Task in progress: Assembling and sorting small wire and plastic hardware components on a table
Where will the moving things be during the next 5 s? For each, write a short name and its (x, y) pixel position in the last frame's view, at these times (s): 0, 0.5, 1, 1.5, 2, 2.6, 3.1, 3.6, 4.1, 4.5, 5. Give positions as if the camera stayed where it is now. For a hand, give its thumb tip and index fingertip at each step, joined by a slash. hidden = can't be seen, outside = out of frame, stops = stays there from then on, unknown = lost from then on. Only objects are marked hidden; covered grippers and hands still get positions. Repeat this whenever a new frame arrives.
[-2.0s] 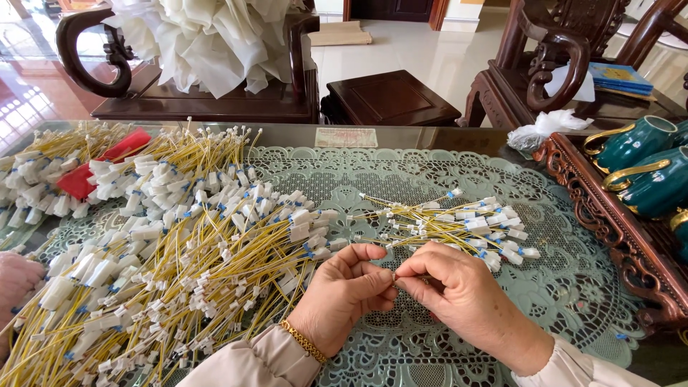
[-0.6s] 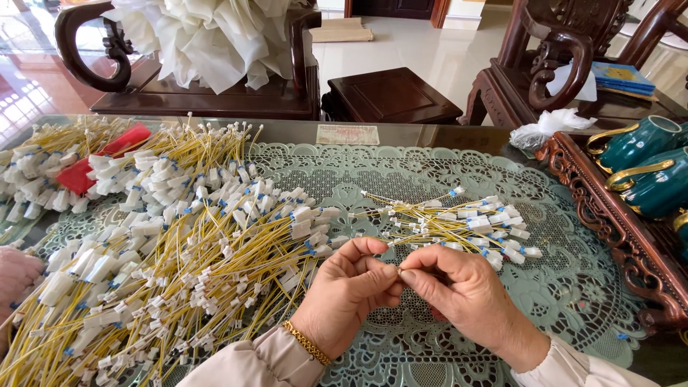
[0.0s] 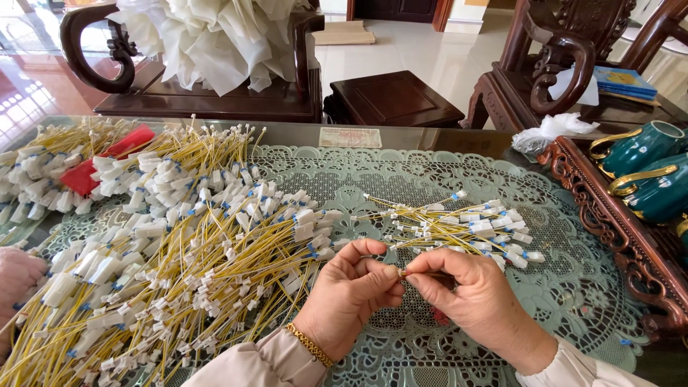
yellow wire with white connectors: (435, 275) (438, 278) (441, 281) (444, 277) (416, 244) hidden hidden hidden hidden hidden hidden
yellow wire with white connectors: hidden hidden hidden hidden hidden hidden (427, 240) (429, 260) stops
left hand: (391, 270)/(382, 252) (396, 274)/(387, 255) (398, 279)/(392, 258) (402, 281)/(393, 256) (377, 254)/(373, 230) (216, 260)/(214, 235) (376, 252)/(384, 245) (379, 266)/(381, 263) (377, 264)/(376, 260) (383, 268)/(382, 265) (384, 268)/(383, 264)
right hand: (412, 280)/(409, 273) (412, 283)/(409, 276) (411, 285)/(406, 280) (417, 281)/(415, 288) (433, 255)/(422, 247) (428, 202)/(422, 206) (447, 243)/(434, 237) (433, 270)/(422, 252) (422, 298)/(432, 295) (418, 295)/(433, 295) (424, 291)/(427, 291)

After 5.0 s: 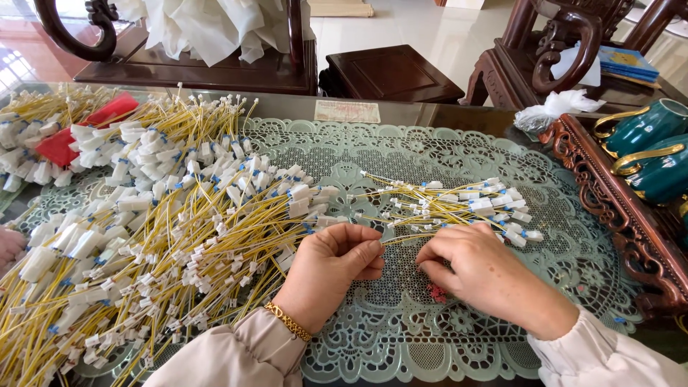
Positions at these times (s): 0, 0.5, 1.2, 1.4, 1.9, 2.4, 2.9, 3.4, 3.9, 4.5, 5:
yellow wire with white connectors: (424, 235) (422, 238) (433, 241) (431, 242) (425, 242) (426, 244) (425, 247) (427, 250) (427, 251) (430, 260) (431, 260)
left hand: (380, 246)/(379, 241) (383, 249)/(382, 243) (392, 257)/(397, 254) (394, 255)/(396, 254) (386, 251)/(387, 257) (388, 251)/(394, 254) (379, 246)/(376, 234) (381, 250)/(378, 231) (381, 250)/(376, 231) (381, 256)/(377, 230) (388, 262)/(384, 233)
right hand: (420, 270)/(424, 269) (415, 276)/(421, 271) (401, 243)/(399, 254) (397, 244)/(398, 251) (389, 247)/(385, 247) (389, 252)/(384, 248) (394, 250)/(391, 241) (394, 253)/(390, 247) (395, 253)/(395, 251) (395, 262)/(389, 256) (403, 261)/(398, 263)

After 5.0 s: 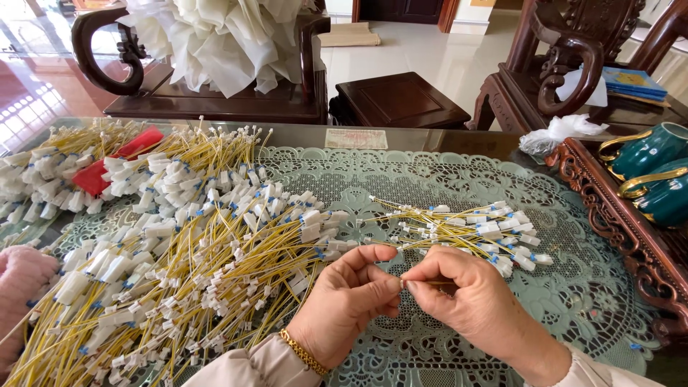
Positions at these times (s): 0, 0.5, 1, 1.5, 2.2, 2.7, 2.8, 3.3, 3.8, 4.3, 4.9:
yellow wire with white connectors: (439, 283) (359, 241) hidden hidden hidden hidden hidden hidden hidden hidden hidden
yellow wire with white connectors: hidden hidden hidden hidden (447, 221) (435, 255) (430, 257) stops
left hand: (396, 285)/(393, 257) (324, 255)/(329, 230) (217, 271)/(223, 249) (371, 274)/(386, 256) (388, 265)/(391, 247) (390, 262)/(396, 259) (388, 260)/(393, 257) (383, 257)/(390, 253) (386, 259)/(393, 256) stops
right hand: (411, 284)/(407, 286) (434, 213)/(429, 201) (400, 195)/(408, 214) (440, 219)/(441, 225) (441, 213)/(434, 204) (408, 252)/(399, 252) (418, 266)/(410, 250) (436, 291)/(445, 293) (428, 281)/(435, 282) (423, 286)/(431, 283) (421, 272)/(410, 270)

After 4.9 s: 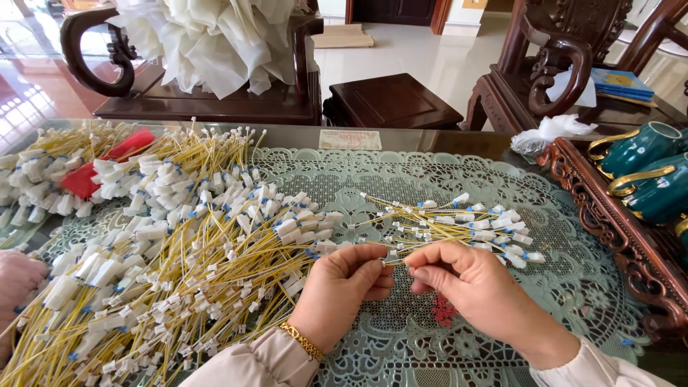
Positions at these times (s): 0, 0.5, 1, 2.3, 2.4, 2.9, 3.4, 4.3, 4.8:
yellow wire with white connectors: (424, 258) (426, 265) (424, 265) (430, 270) (431, 272) (438, 279) (440, 273) (307, 310) hidden
left hand: (380, 263)/(389, 253) (385, 265)/(391, 263) (384, 266)/(383, 255) (383, 268)/(381, 248) (386, 269)/(383, 249) (389, 275)/(388, 252) (394, 275)/(392, 249) (232, 277)/(234, 252) (386, 266)/(376, 237)
right hand: (417, 272)/(406, 269) (413, 278)/(407, 271) (398, 271)/(395, 264) (400, 272)/(400, 267) (401, 273)/(403, 267) (399, 281)/(397, 274) (407, 276)/(400, 274) (454, 237)/(453, 234) (464, 241)/(460, 231)

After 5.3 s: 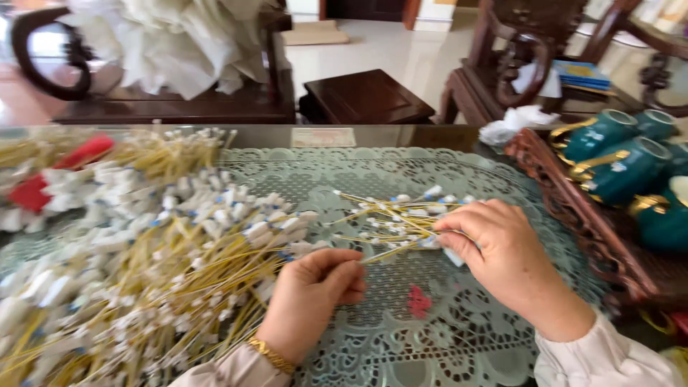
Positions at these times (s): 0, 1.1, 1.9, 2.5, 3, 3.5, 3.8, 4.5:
yellow wire with white connectors: (411, 244) (405, 257) (399, 261) (402, 266) (404, 271) stops
right hand: (439, 240)/(439, 232) (426, 262)/(418, 258) (385, 270)/(380, 266) (374, 272)/(365, 260) (368, 280)/(358, 263) (371, 280)/(370, 276) (371, 277)/(367, 273) (372, 284)/(364, 279)

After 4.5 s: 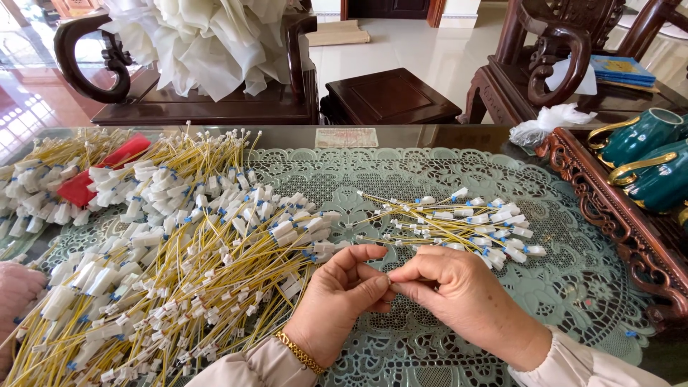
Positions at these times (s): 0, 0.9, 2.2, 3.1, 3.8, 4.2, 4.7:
yellow wire with white connectors: (430, 279) (428, 274) (429, 276) (432, 283) (434, 282) (351, 236) (305, 309)
left hand: (386, 280)/(384, 258) (382, 276)/(380, 252) (382, 275)/(380, 253) (387, 283)/(386, 258) (391, 284)/(392, 253) (301, 258)/(295, 219) (240, 273)/(237, 245)
right hand: (395, 287)/(387, 282) (395, 281)/(392, 280) (397, 281)/(393, 281) (398, 287)/(395, 287) (399, 286)/(401, 292) (450, 196)/(440, 185) (436, 242)/(442, 229)

